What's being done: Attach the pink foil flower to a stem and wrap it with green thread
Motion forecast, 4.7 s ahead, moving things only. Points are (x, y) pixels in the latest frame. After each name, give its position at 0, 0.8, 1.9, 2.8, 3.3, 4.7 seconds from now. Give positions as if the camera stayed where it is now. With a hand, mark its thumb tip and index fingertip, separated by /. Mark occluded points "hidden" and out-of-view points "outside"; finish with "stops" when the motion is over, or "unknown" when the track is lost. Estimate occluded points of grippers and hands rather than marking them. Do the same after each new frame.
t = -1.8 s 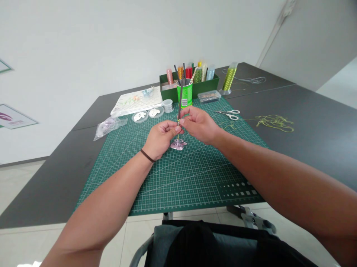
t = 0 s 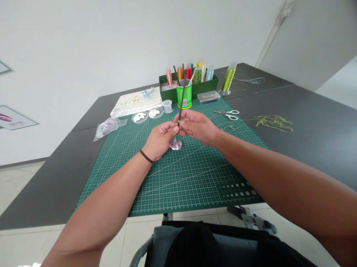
left hand: (183, 127)/(181, 131) (180, 127)/(179, 129) (180, 125)/(182, 128) (178, 125)/(175, 128) (176, 124)/(174, 127) (179, 125)/(178, 128)

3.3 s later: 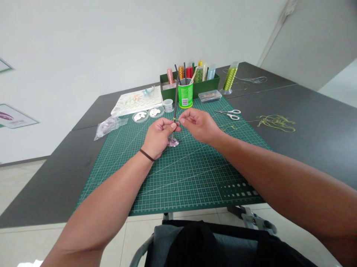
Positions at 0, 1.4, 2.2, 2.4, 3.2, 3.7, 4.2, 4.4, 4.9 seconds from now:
left hand: (177, 124)/(175, 126) (180, 125)/(178, 128) stops
right hand: (179, 120)/(180, 122) (179, 122)/(177, 121) (179, 121)/(174, 121) (178, 122)/(173, 123) (178, 123)/(177, 123) (179, 122)/(180, 122) (178, 122)/(180, 122) (176, 123)/(176, 122) (176, 126)/(176, 125)

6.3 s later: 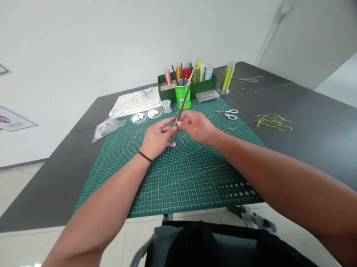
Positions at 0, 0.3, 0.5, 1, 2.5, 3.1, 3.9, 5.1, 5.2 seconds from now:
pink foil flower on dark stem: (178, 118) (179, 117) (179, 118) (178, 118) (169, 114) (171, 115) (171, 114) (173, 116) (175, 117)
left hand: (178, 128)/(177, 120) (176, 127)/(177, 121) (177, 126)/(178, 122) (176, 126)/(178, 124) (168, 122)/(168, 119) (168, 124)/(169, 120) (170, 123)/(169, 121) (176, 123)/(176, 126) (177, 124)/(177, 127)

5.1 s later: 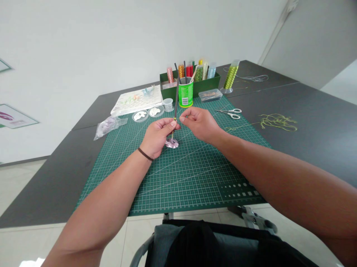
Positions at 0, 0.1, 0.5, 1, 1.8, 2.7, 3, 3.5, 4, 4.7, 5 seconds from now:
pink foil flower on dark stem: (175, 115) (177, 116) (182, 118) (181, 119) (176, 117) (178, 117) (179, 119) (178, 120) (178, 120) (178, 116) (178, 117)
left hand: (178, 122)/(178, 125) (180, 123)/(179, 126) (184, 124)/(181, 129) (182, 124)/(177, 129) (179, 120)/(177, 129) (180, 120)/(177, 132) (179, 123)/(176, 128) (180, 125)/(176, 128) (179, 124)/(175, 128) (180, 122)/(178, 129) (181, 122)/(178, 132)
right hand: (180, 118)/(182, 122) (179, 119)/(182, 122) (178, 121)/(180, 122) (174, 122)/(174, 120) (176, 120)/(177, 119) (175, 122)/(172, 121) (176, 123)/(176, 124) (173, 123)/(177, 124) (172, 123)/(179, 125) (175, 122)/(177, 123) (174, 122)/(177, 122)

